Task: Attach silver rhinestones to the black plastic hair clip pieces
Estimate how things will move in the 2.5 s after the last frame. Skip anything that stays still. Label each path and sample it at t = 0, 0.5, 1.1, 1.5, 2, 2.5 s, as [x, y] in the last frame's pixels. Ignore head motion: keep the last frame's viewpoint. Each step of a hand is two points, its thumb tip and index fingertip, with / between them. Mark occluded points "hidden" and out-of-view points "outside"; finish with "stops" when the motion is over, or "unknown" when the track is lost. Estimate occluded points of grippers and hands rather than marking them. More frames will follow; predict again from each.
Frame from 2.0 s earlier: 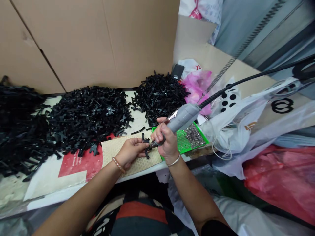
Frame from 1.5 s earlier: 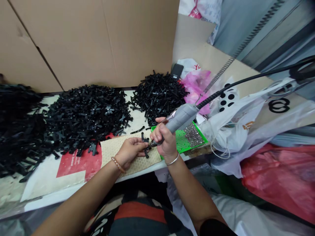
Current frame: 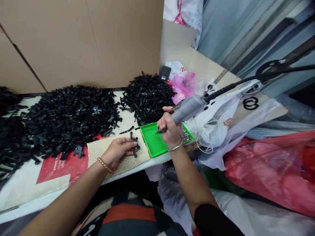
grey electric screwdriver: [183, 112] [174, 108] [172, 108] [183, 106] [154, 113] [153, 113]
right hand: [163, 114]/[162, 111] [163, 109]/[163, 108] [161, 110]/[161, 110] [166, 107]/[164, 103] [139, 115]/[139, 114] [137, 117]/[137, 115]

